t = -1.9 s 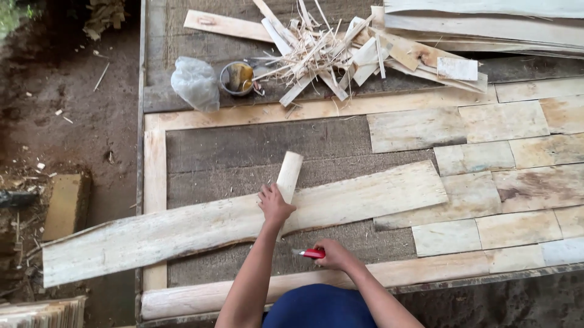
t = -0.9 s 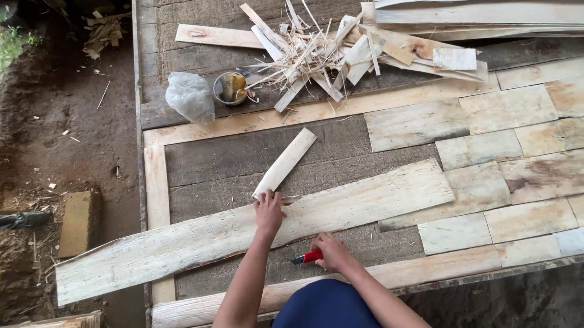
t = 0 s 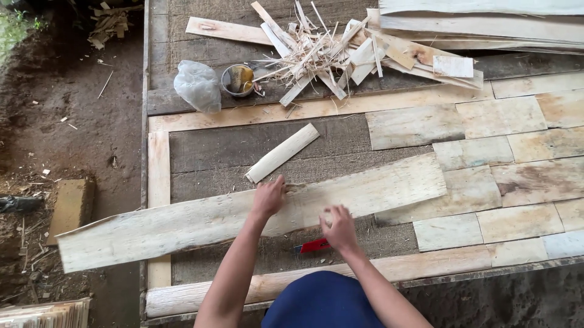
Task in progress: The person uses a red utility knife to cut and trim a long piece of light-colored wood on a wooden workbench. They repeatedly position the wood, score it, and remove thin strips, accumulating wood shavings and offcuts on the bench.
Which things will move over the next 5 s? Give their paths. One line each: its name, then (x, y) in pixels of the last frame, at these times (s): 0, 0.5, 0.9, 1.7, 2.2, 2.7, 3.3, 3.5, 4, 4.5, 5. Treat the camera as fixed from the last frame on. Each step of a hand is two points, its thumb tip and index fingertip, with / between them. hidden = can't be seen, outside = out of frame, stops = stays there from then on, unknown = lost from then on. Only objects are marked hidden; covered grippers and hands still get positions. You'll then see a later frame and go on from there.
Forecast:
red utility knife: (313, 246) (313, 246) (313, 246) (302, 245) (307, 231) (299, 209) (295, 213) (296, 217) (296, 215) (297, 214) (299, 227)
long pale wood veneer sheet: (246, 215) (243, 218) (236, 207) (233, 226) (225, 230) (218, 237) (215, 238) (215, 240) (223, 236) (231, 229) (231, 229)
left hand: (285, 188)/(283, 187) (288, 188)/(283, 193) (274, 197)/(276, 191) (276, 214)/(267, 193) (260, 207)/(268, 194) (271, 212)/(271, 193) (271, 212)/(270, 193) (271, 213)/(270, 194) (270, 213)/(269, 194) (286, 217)/(293, 194) (287, 216)/(293, 195)
right hand: (319, 216)/(322, 213) (319, 194)/(325, 182) (325, 181)/(326, 181) (308, 251)/(307, 235) (309, 240)/(309, 232) (300, 219)/(303, 221) (298, 226)/(302, 227) (299, 228)/(304, 230) (300, 229)/(304, 230) (297, 226)/(303, 228) (301, 238)/(306, 241)

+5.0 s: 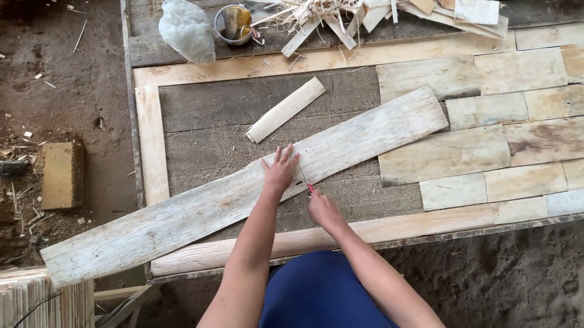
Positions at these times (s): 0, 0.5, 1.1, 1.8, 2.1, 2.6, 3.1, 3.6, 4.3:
red utility knife: (310, 190) (317, 197) (350, 200) (351, 172) (355, 165) (367, 169) (372, 173) (371, 169) (356, 178)
long pale wood veneer sheet: (235, 194) (235, 194) (243, 190) (243, 190) (180, 218) (182, 219) (180, 217) (166, 142) (190, 132)
medium rectangular wood veneer piece: hidden hidden hidden hidden (397, 102) (375, 88) (381, 105) (374, 103) (328, 88)
left hand: (292, 179)/(298, 157) (293, 176)/(298, 156) (300, 153)/(301, 144) (304, 154)/(299, 137) (312, 193)/(295, 157) (284, 172)/(271, 150) (262, 162)/(264, 158) (271, 106)/(273, 95) (309, 136)/(304, 131)
right hand: (309, 201)/(314, 204) (317, 206)/(320, 208) (339, 205)/(341, 203) (339, 166)/(345, 166) (347, 158)/(355, 155) (355, 168)/(360, 167) (360, 170)/(365, 171) (358, 169)/(363, 170) (337, 183)/(346, 180)

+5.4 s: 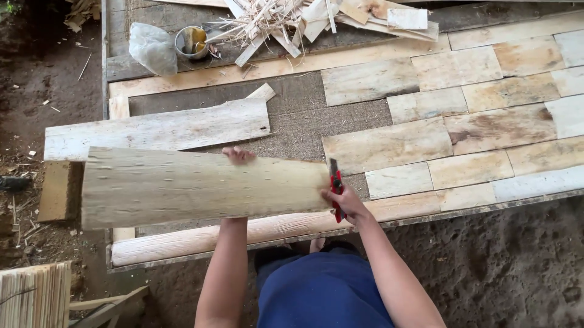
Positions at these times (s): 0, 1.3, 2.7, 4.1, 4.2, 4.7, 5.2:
red utility knife: (336, 187) (334, 175) (307, 161) (312, 151) (312, 151) (331, 141) (323, 139)
long pale wood veneer sheet: (160, 130) (160, 130) (160, 130) (160, 130) (160, 130) (153, 131) (150, 123)
medium rectangular wood veneer piece: (205, 187) (279, 156) (281, 157) (286, 158) (286, 158) (305, 132) (296, 137)
left hand: (215, 151)/(228, 161) (210, 202)/(199, 208) (269, 163)/(261, 156) (279, 136)/(272, 121) (273, 133)/(268, 121) (247, 129)/(246, 106) (256, 113)/(251, 107)
right hand: (318, 188)/(328, 191) (336, 154)/(338, 159) (294, 163)/(300, 160) (303, 156)/(307, 158) (303, 157)/(305, 158) (320, 140)/(322, 140) (313, 139)/(315, 138)

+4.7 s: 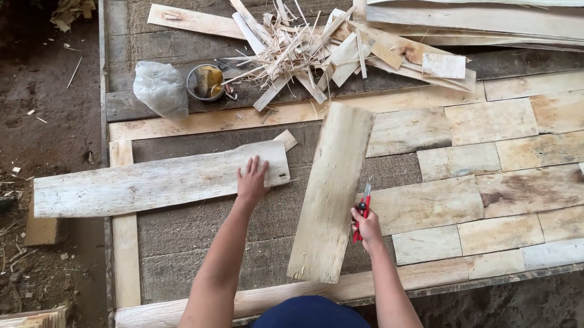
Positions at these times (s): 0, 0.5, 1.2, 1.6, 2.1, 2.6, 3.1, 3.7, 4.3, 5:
red utility knife: (362, 211) (354, 209) (350, 226) (352, 222) (347, 187) (337, 149) (334, 144) (334, 146) (334, 160) (333, 188)
medium rectangular wood veneer piece: (331, 193) (321, 199) (318, 223) (316, 216) stops
left hand: (269, 188)/(268, 162) (280, 172)/(273, 163) (304, 212)/(299, 191) (308, 208)/(302, 189) (320, 209)/(321, 182) stops
right hand: (351, 211)/(352, 209) (343, 209)/(344, 206) (338, 227)/(340, 225) (341, 224)/(342, 221) (338, 187)/(340, 193) (332, 155)/(336, 159) (330, 151)/(334, 156) (330, 156)/(332, 162) (329, 169)/(331, 174) (330, 196)/(332, 200)

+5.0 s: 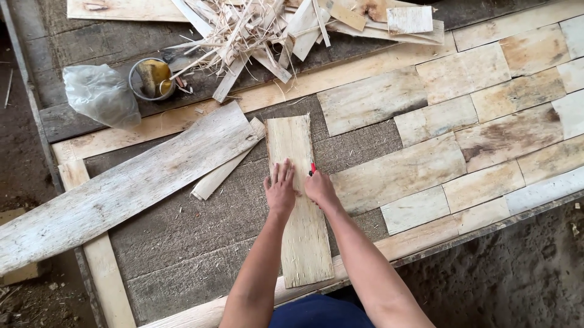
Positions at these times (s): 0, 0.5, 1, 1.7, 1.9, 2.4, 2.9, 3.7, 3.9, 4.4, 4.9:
red utility knife: (312, 169) (311, 167) (314, 191) (318, 193) (319, 184) (316, 167) (313, 164) (314, 193) (314, 201) (313, 199) (313, 220)
medium rectangular wood veneer piece: (298, 200) (298, 200) (298, 200) (299, 199) (297, 187) (294, 172) stops
left hand: (300, 194)/(294, 166) (301, 203)/(299, 180) (300, 204)/(298, 179) (285, 206)/(281, 198) (282, 196)/(280, 191) (279, 179)/(269, 167) (297, 206)/(296, 179) (297, 208)/(296, 180) (296, 208)/(296, 180) (297, 224)/(304, 200) (298, 225)/(303, 200)
right hand: (310, 178)/(313, 181) (307, 180)/(311, 183) (307, 201)/(312, 205) (312, 199)/(313, 205) (313, 187)/(315, 194) (311, 171)/(312, 180) (310, 173)/(311, 177) (308, 201)/(311, 207) (308, 209)/(311, 214) (308, 211)/(311, 216) (305, 230)/(313, 230)

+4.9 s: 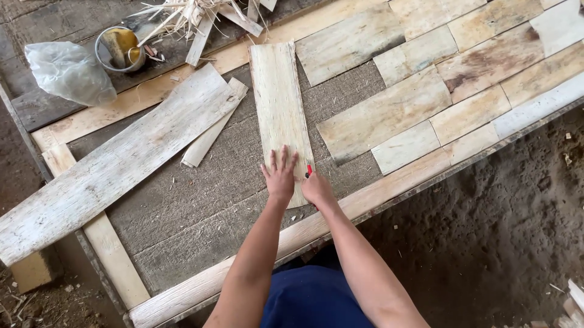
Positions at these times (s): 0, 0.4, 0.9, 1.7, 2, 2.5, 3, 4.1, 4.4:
red utility knife: (308, 171) (310, 172) (310, 183) (315, 216) (318, 221) (323, 186) (322, 185) (311, 172) (318, 159)
long thin wood sliver: hidden hidden hidden (306, 126) (306, 126) (307, 123) (307, 119) (229, 88) outside
left hand: (295, 180)/(296, 154) (298, 186)/(298, 162) (297, 190)/(298, 165) (297, 190)/(297, 165) (297, 188)/(297, 165) (288, 209)/(292, 187) (287, 210)/(292, 187) (268, 151)/(267, 148) (243, 73)/(233, 69)
right hand: (302, 181)/(310, 183) (304, 183)/(308, 188) (304, 193)/(309, 197) (311, 223)/(314, 227) (313, 230)/(316, 236) (316, 199)/(319, 197) (313, 199)/(318, 199) (302, 184)/(306, 183) (313, 170)/(314, 172)

